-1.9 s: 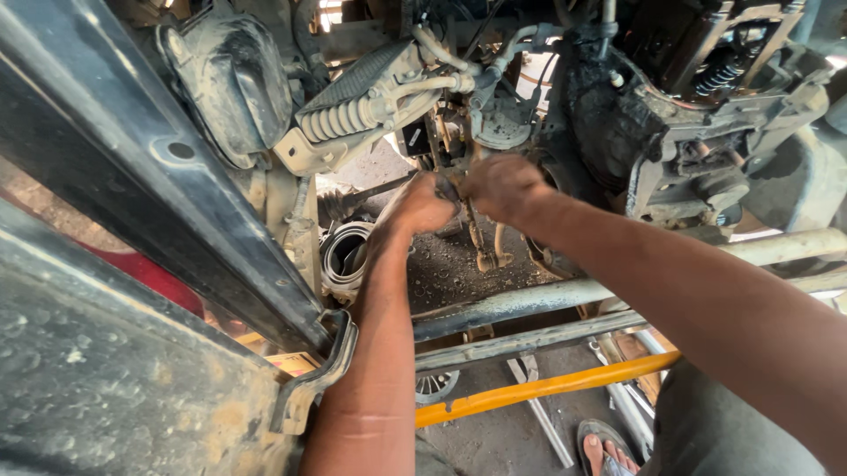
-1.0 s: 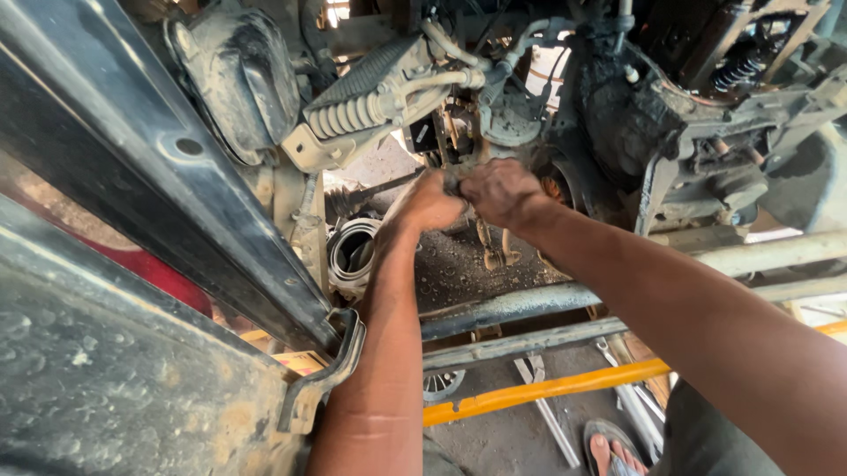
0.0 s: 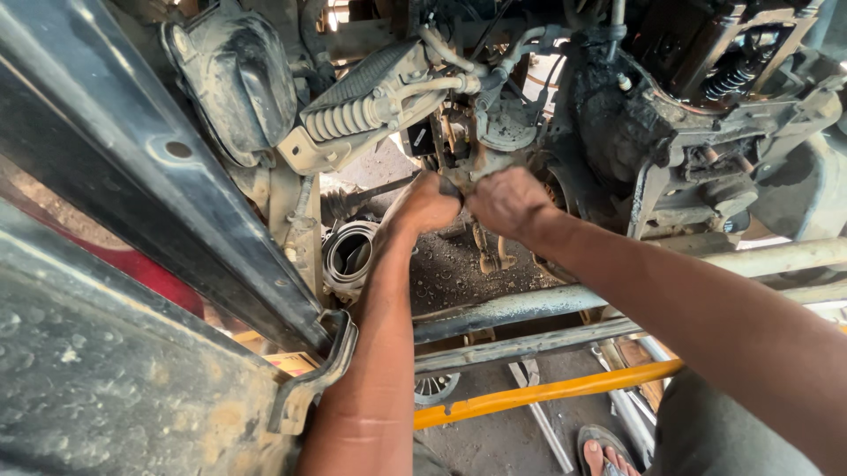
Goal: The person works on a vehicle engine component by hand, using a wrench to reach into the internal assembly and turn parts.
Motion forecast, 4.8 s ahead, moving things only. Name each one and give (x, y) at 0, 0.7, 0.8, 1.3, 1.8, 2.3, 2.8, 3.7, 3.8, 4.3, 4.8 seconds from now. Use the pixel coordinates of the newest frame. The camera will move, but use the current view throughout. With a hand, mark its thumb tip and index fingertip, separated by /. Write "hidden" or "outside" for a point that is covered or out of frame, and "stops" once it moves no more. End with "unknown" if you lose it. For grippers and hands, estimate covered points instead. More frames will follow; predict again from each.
metal socket wrench: (462, 197) (490, 206) (490, 205) (502, 205) (502, 206) (490, 200) (487, 206) (488, 204) (487, 199) (491, 194) (500, 212)
left hand: (447, 213)/(460, 192) (485, 202)/(490, 202) (491, 201)/(502, 199) (490, 210)/(492, 198) (485, 211)/(491, 192) (484, 196)/(489, 198) (487, 200)/(490, 199) (498, 198)/(502, 201) (495, 188)/(505, 206) (496, 208)/(501, 211) (502, 209)/(509, 218)
right hand: (488, 197)/(505, 194) (506, 199)/(497, 183) (505, 178)/(491, 159) (503, 129)/(489, 121) (511, 185)/(498, 175) (502, 206)/(503, 206) (505, 202)/(503, 196) (502, 192)/(501, 185) (503, 190)/(505, 186) (505, 177)/(504, 175) (512, 180)/(508, 171)

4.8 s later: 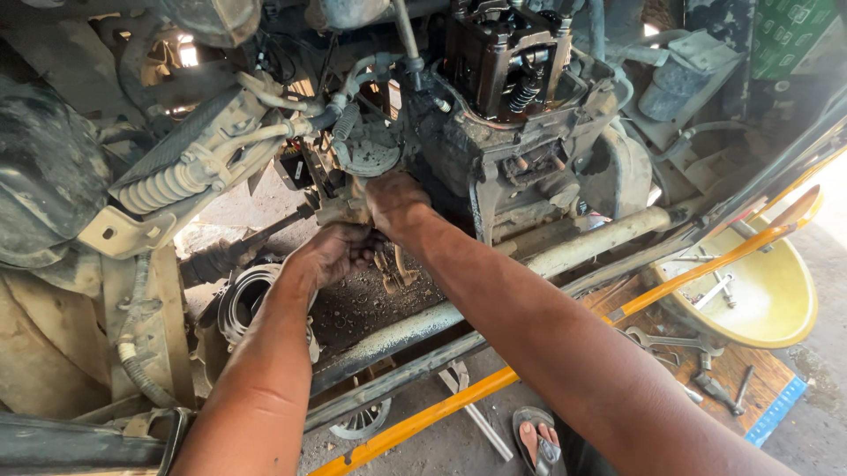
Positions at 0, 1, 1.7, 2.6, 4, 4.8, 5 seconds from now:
metal socket wrench: (375, 234) (360, 218) (365, 223) (358, 232) (355, 236) (362, 238) (361, 242)
left hand: (373, 232)/(383, 239) (364, 228)/(372, 229) (362, 216)/(375, 235) (359, 233)/(367, 235) (358, 232)/(367, 240) (357, 224)/(366, 239) (363, 240)/(372, 247)
right hand: (380, 200)/(376, 191) (380, 202)/(380, 192) (390, 210)/(395, 195) (390, 214)/(395, 196) (384, 217)/(390, 209) (366, 204)/(372, 208) (363, 208)/(361, 203)

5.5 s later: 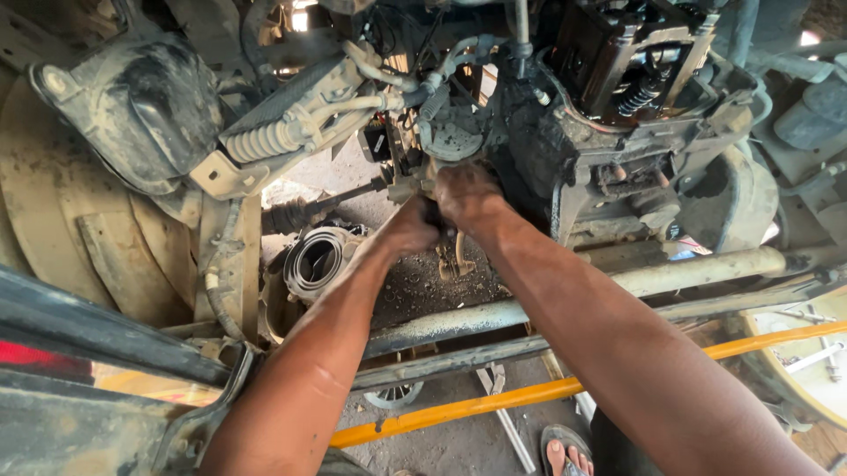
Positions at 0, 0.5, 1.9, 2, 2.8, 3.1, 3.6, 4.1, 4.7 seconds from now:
metal socket wrench: (441, 218) (444, 219) (442, 235) (441, 232) (434, 228) (436, 234) (455, 230) stops
left hand: (445, 230)/(447, 224) (435, 230)/(440, 214) (441, 233)/(449, 244) (443, 232)/(451, 239) (440, 230)/(449, 233) (439, 242)/(442, 239) (441, 226)/(446, 227) (435, 223)/(436, 221) (441, 210)/(447, 209)
right hand: (443, 180)/(450, 178) (450, 179)/(454, 172) (456, 214)/(459, 216) (454, 216)/(455, 207) (457, 212)/(464, 215) (448, 233)/(452, 224) (400, 162)/(383, 152) (381, 348)/(400, 325) (381, 393)/(387, 359)

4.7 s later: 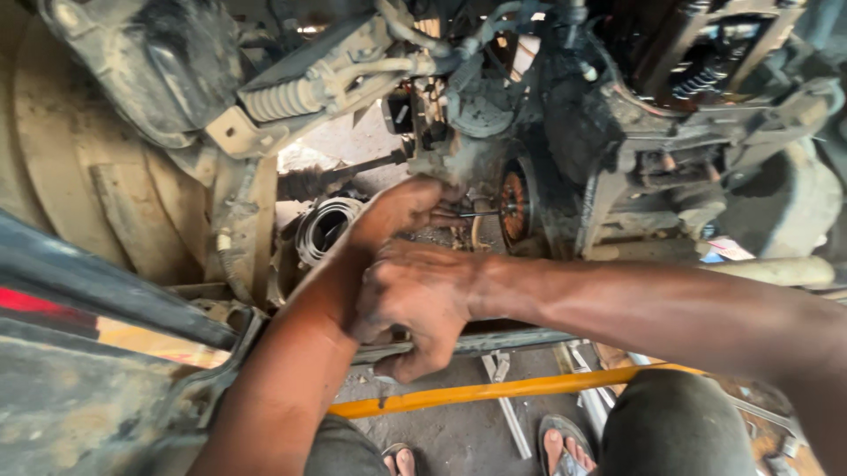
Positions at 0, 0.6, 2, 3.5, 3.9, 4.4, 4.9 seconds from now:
left hand: (461, 194)/(467, 193) (454, 212)/(458, 207) (462, 210)/(469, 204) (469, 215)/(474, 209) (450, 221)/(456, 215) (463, 217)/(466, 228) (443, 217)/(456, 214)
right hand: (387, 376)/(397, 342) (407, 353)/(428, 323) (484, 344)/(476, 303) (528, 334)/(546, 287) (523, 333)/(538, 287) (522, 332)/(536, 288) (528, 334)/(536, 289)

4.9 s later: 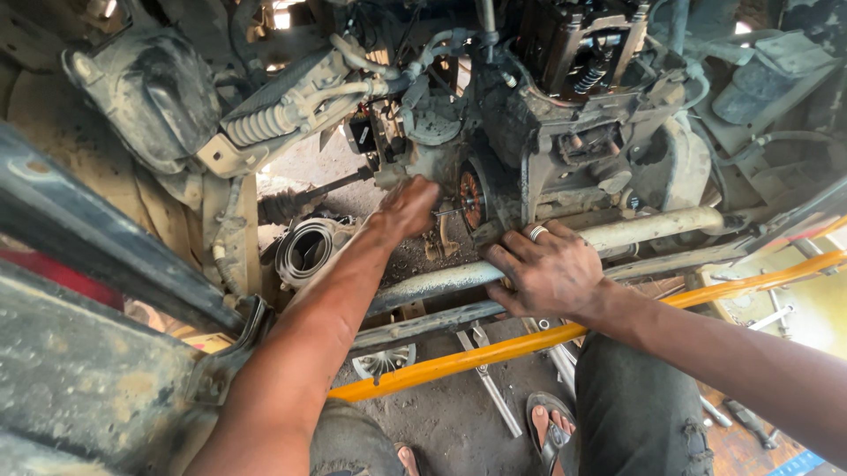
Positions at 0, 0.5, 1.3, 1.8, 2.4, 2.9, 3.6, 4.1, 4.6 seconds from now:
left hand: (412, 215)/(423, 212) (423, 201)/(429, 207) (419, 221)/(423, 205) (429, 214)/(429, 197) (408, 220)/(430, 198) (424, 208)/(431, 216) (429, 217)/(427, 226) (415, 224)/(418, 220) (424, 208)/(426, 205)

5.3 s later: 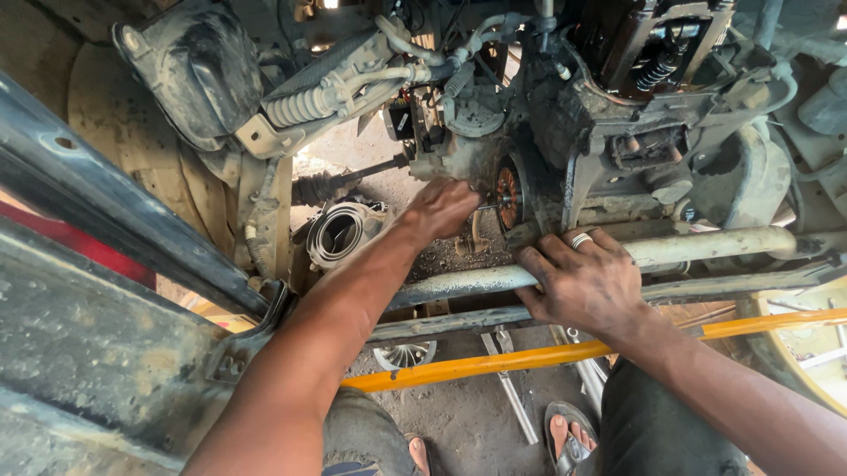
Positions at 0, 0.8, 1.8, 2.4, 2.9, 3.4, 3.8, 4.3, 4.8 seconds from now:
left hand: (442, 209)/(452, 209) (467, 218)/(474, 209) (468, 204)/(468, 208) (452, 211)/(453, 189) (445, 208)/(452, 203) (456, 220)/(467, 202) (461, 222)/(459, 212) (457, 201)/(472, 185) (464, 220)/(466, 204)

